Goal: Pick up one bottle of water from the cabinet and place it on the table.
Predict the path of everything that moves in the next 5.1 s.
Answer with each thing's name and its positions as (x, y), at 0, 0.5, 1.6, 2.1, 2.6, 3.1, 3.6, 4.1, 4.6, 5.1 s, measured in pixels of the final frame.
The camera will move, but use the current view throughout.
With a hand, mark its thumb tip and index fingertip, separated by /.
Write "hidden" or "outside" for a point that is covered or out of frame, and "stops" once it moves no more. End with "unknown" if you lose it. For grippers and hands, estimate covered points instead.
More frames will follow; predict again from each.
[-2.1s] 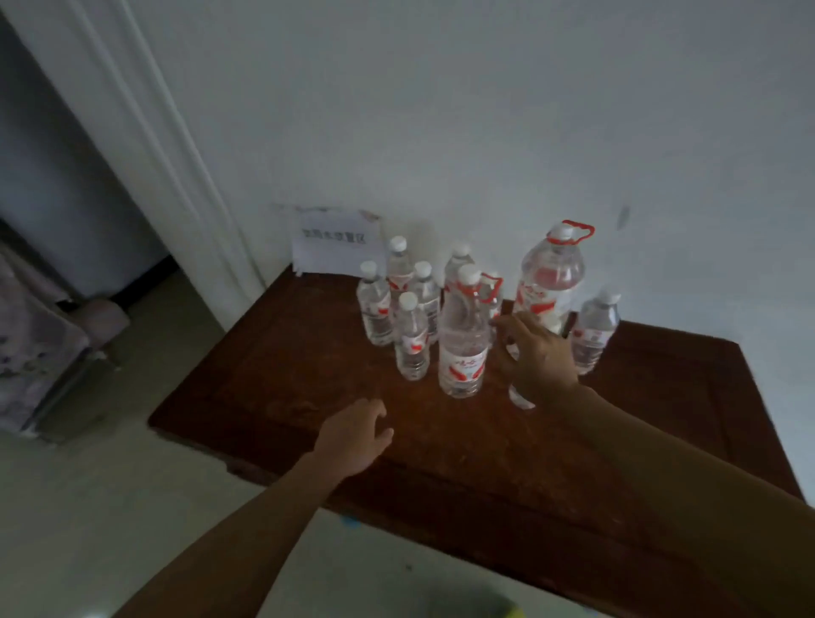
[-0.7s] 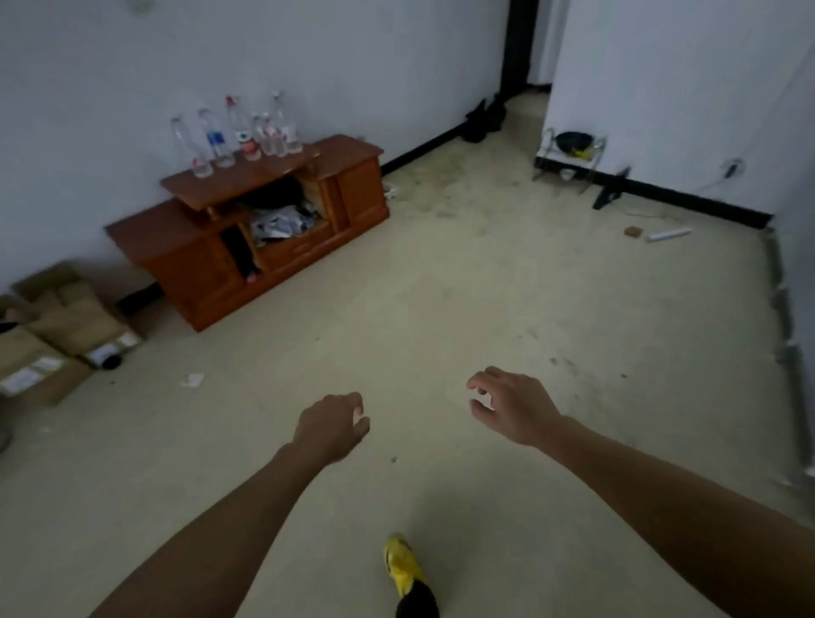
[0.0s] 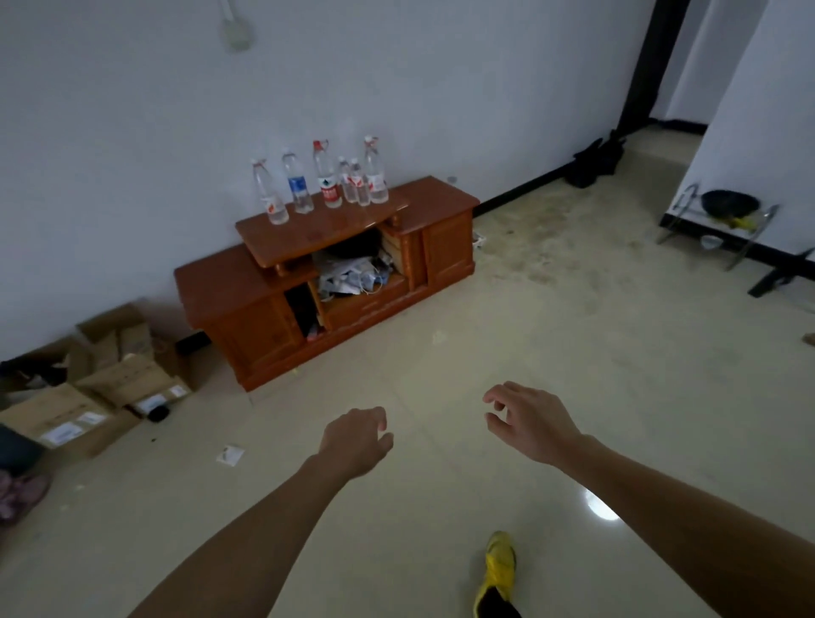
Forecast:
large water bottle with white cap and red handle: (376, 171) (376, 171) (376, 171) (374, 171) (381, 177) (397, 191) (398, 188) (365, 192) (342, 229) (303, 313)
left hand: (393, 430)/(384, 424) (375, 281)/(369, 285) (360, 168)/(357, 172) (355, 171)/(353, 174) (369, 183)/(367, 187) (372, 169)/(374, 187) (382, 170)/(381, 187) (360, 178)/(369, 203) (346, 205)/(351, 229) (312, 265)/(319, 310)
right hand: (491, 420)/(491, 407) (431, 251)/(430, 246) (386, 140)/(386, 139) (362, 134)/(362, 131) (373, 135)/(378, 139) (397, 142)/(400, 144) (393, 132)/(397, 137) (357, 126)/(363, 128) (337, 153)/(337, 161) (270, 236)/(272, 233)

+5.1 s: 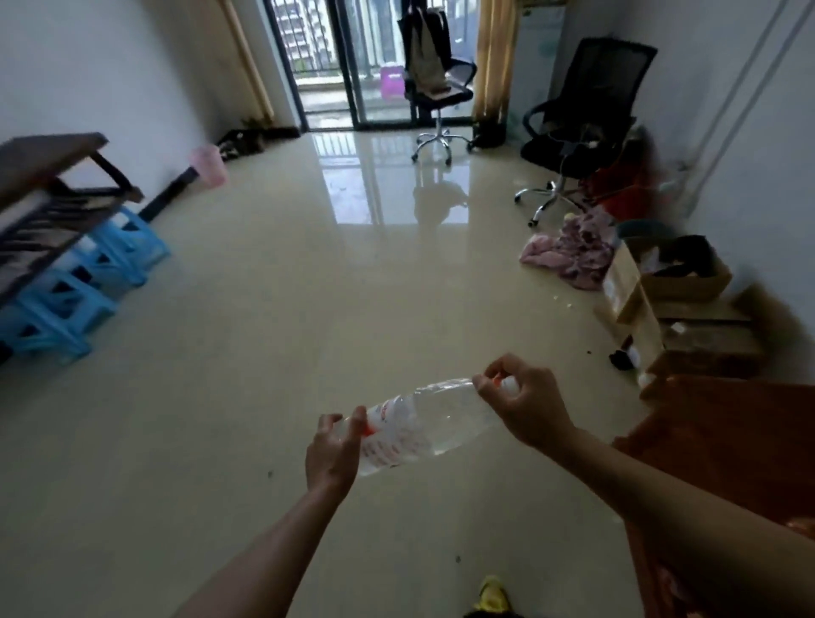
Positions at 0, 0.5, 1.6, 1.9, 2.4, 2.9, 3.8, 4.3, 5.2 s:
large water bottle with white cap and red handle: (424, 423) (223, 323) (30, 178) outside outside outside outside outside outside
left hand: (358, 405)/(344, 410) (169, 340)/(174, 368) outside/(10, 228) outside outside outside outside outside outside
right hand: (474, 374)/(488, 382) (243, 279)/(251, 280) (38, 153)/(49, 154) (2, 141)/(12, 143) (3, 110)/(8, 111) outside outside outside outside

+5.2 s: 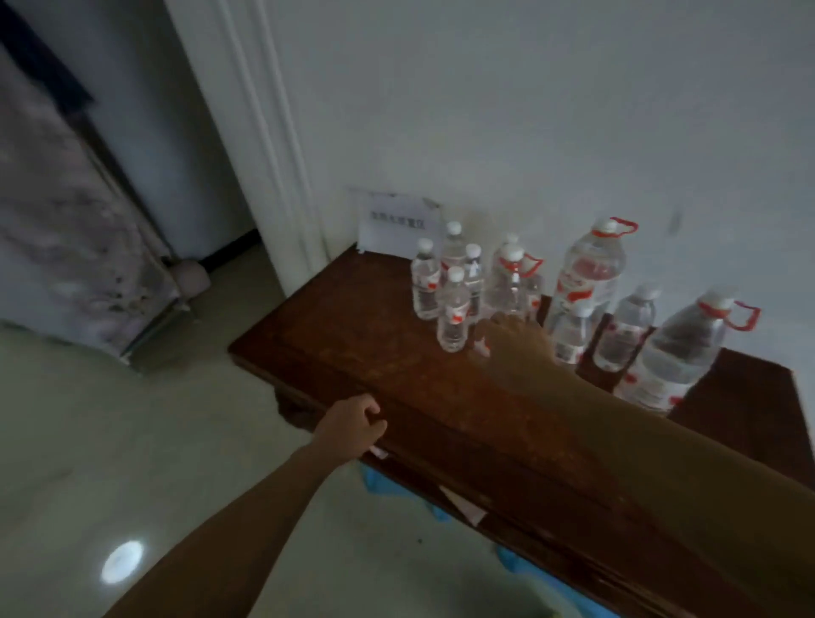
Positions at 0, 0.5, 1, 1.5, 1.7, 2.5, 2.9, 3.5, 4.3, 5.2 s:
left hand: (385, 422)/(377, 413) (13, 578)/(4, 569) outside unknown
right hand: (471, 349)/(476, 334) (73, 479)/(87, 456) outside outside unknown

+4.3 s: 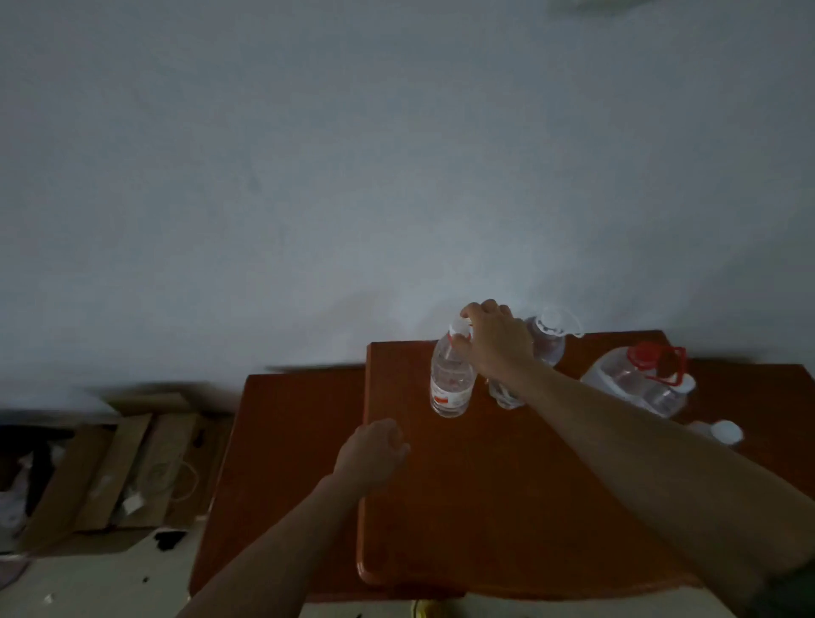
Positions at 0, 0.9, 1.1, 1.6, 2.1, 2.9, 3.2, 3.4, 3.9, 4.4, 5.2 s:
large water bottle with white cap and red handle: (452, 371) (516, 426) (523, 437) (480, 467) outside hidden hidden hidden hidden hidden hidden
left hand: (405, 443)/(401, 444) (471, 371)/(459, 370) (480, 376)/(465, 372) (434, 424)/(416, 430) outside unknown
right hand: (455, 331)/(466, 313) (555, 398)/(560, 400) (568, 415)/(572, 420) (547, 428)/(553, 432) (496, 599)/(493, 578) unknown

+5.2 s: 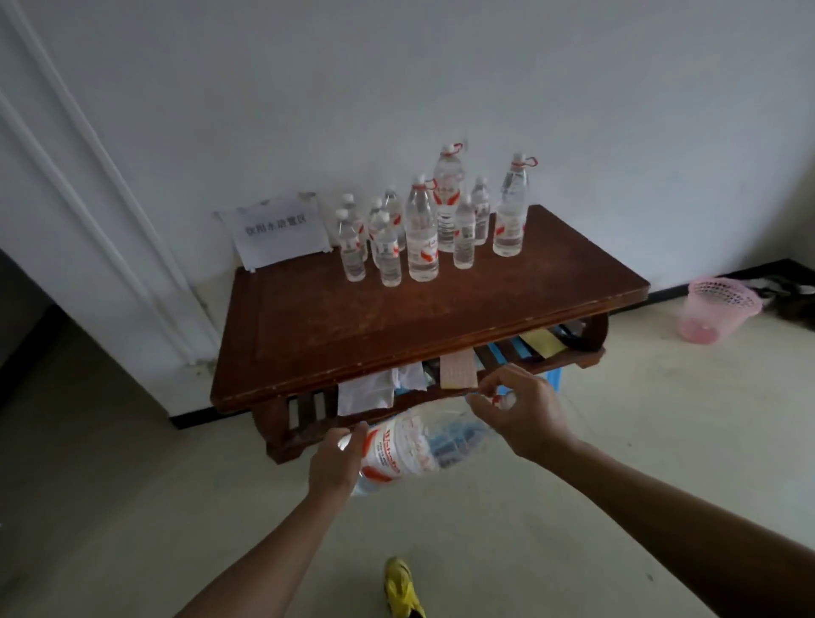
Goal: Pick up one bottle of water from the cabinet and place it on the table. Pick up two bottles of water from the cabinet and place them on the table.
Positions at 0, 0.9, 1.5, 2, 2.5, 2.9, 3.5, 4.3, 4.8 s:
large water bottle with white cap and red handle: (420, 441) (385, 290) (383, 290) (350, 266) (351, 264) (351, 264) hidden hidden hidden
left hand: (364, 416)/(362, 439) (348, 263)/(350, 273) (347, 265)/(355, 276) (325, 274)/(325, 278) (261, 296)/(258, 302) (155, 424)/(145, 438) outside unknown
right hand: (470, 397)/(485, 399) (394, 211)/(402, 216) (363, 201)/(372, 205) (316, 201)/(327, 201) (278, 211)/(283, 209) (166, 337)/(163, 334) outside unknown

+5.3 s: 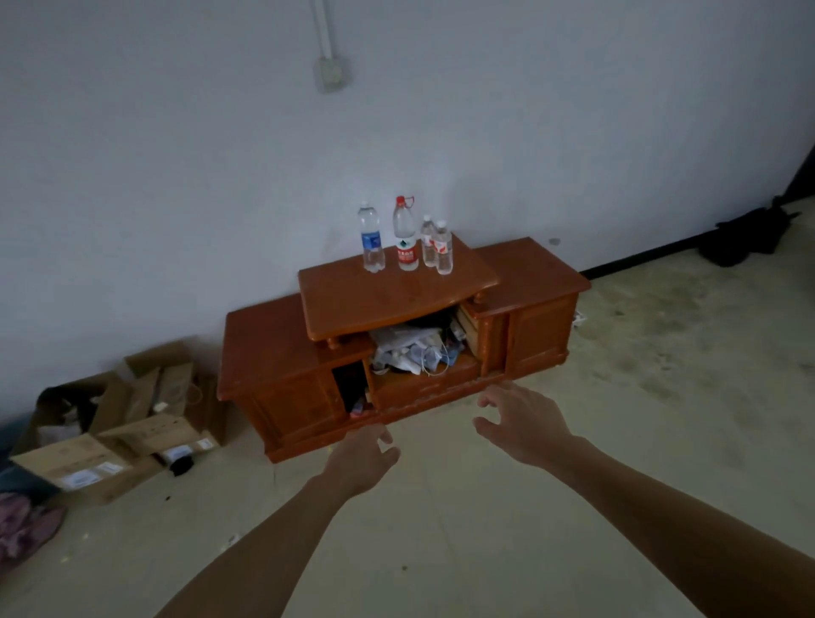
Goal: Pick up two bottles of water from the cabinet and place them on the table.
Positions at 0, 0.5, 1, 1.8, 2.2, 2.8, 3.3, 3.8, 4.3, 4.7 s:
small water bottle with red and white label: (443, 248) (443, 248) (443, 248) (440, 245) (455, 251) (456, 248) (434, 254) (355, 317) (275, 481) outside
small water bottle with red and white label: (429, 242) (429, 242) (429, 242) (429, 242) (429, 237) (425, 253) (402, 284) (352, 377) (328, 590) outside
left hand: (398, 446)/(390, 441) (386, 301)/(378, 308) (401, 240)/(399, 244) (402, 223)/(400, 225) (432, 211)/(429, 206) (431, 219)/(423, 221) (404, 241)/(396, 246) (348, 317)/(343, 329) (285, 529)/(281, 565) outside
right hand: (473, 415)/(478, 399) (437, 277)/(445, 276) (447, 227)/(452, 227) (433, 219)/(436, 214) (459, 219)/(464, 221) (462, 215)/(468, 220) (426, 227)/(428, 226) (350, 280)/(345, 281) (251, 460)/(236, 456) outside

